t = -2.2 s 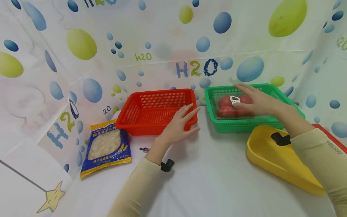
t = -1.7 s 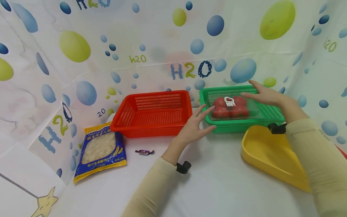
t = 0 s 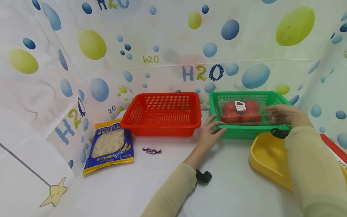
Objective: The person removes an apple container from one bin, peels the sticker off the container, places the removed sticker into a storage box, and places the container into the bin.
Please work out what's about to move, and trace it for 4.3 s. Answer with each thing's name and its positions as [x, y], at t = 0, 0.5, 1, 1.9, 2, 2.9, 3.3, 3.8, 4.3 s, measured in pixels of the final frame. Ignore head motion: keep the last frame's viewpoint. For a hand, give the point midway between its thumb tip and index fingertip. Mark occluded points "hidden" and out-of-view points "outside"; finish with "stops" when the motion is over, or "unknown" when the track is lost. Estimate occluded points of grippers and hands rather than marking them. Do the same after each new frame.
clear plastic container of red fruit: [243, 112] [244, 109] [250, 102] [239, 100] [234, 103] [200, 140] [198, 153] [199, 156] [199, 156]
white and red label sticker: [240, 106] [239, 104] [246, 94] [238, 89] [233, 92] [201, 130] [199, 143] [199, 147] [199, 147]
left hand: [221, 126] [221, 127] [221, 126] [194, 114] [187, 113] [163, 132] [165, 144] [167, 149] [169, 150]
right hand: [257, 109] [264, 104] [273, 96] [264, 97] [260, 101] [230, 131] [227, 142] [224, 147] [224, 148]

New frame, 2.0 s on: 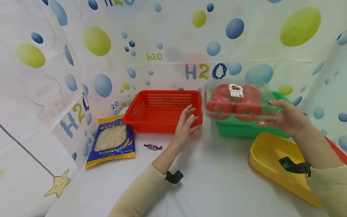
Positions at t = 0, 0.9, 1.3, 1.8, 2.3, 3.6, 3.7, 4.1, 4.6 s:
clear plastic container of red fruit: [237, 102] [203, 137] [201, 150] [201, 153] stops
white and red label sticker: [236, 91] [203, 127] [200, 140] [201, 144] stops
left hand: [189, 111] [166, 128] [167, 141] [169, 146] [170, 147] [179, 137] stops
right hand: [262, 101] [231, 129] [228, 140] [225, 146] [225, 146] [198, 133] [196, 134] [193, 138] [193, 139]

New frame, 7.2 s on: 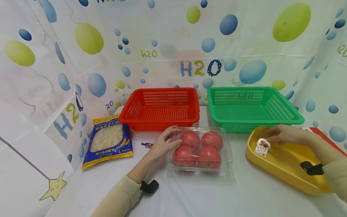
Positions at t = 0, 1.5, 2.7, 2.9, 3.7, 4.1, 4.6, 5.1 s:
clear plastic container of red fruit: [199, 149] [200, 149] [202, 147] [203, 147] [197, 142] [196, 129] [195, 119] [191, 106]
left hand: [177, 136] [169, 140] [169, 142] [169, 141] [164, 134] [161, 123] [157, 114] [135, 119]
right hand: [261, 139] [223, 139] [222, 141] [223, 140] [223, 133] [219, 121] [217, 112] [211, 100]

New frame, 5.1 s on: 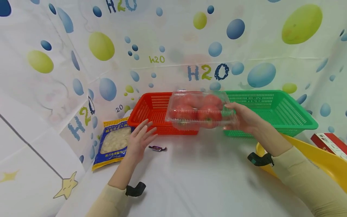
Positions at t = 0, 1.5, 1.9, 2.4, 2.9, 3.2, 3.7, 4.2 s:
clear plastic container of red fruit: [197, 110] [170, 91] [169, 94] [167, 106] [165, 109] [163, 111] stops
left hand: [143, 122] [128, 124] stops
right hand: [218, 104] [184, 83] [181, 87] [178, 97] [177, 106] [176, 110] [178, 106] [187, 92]

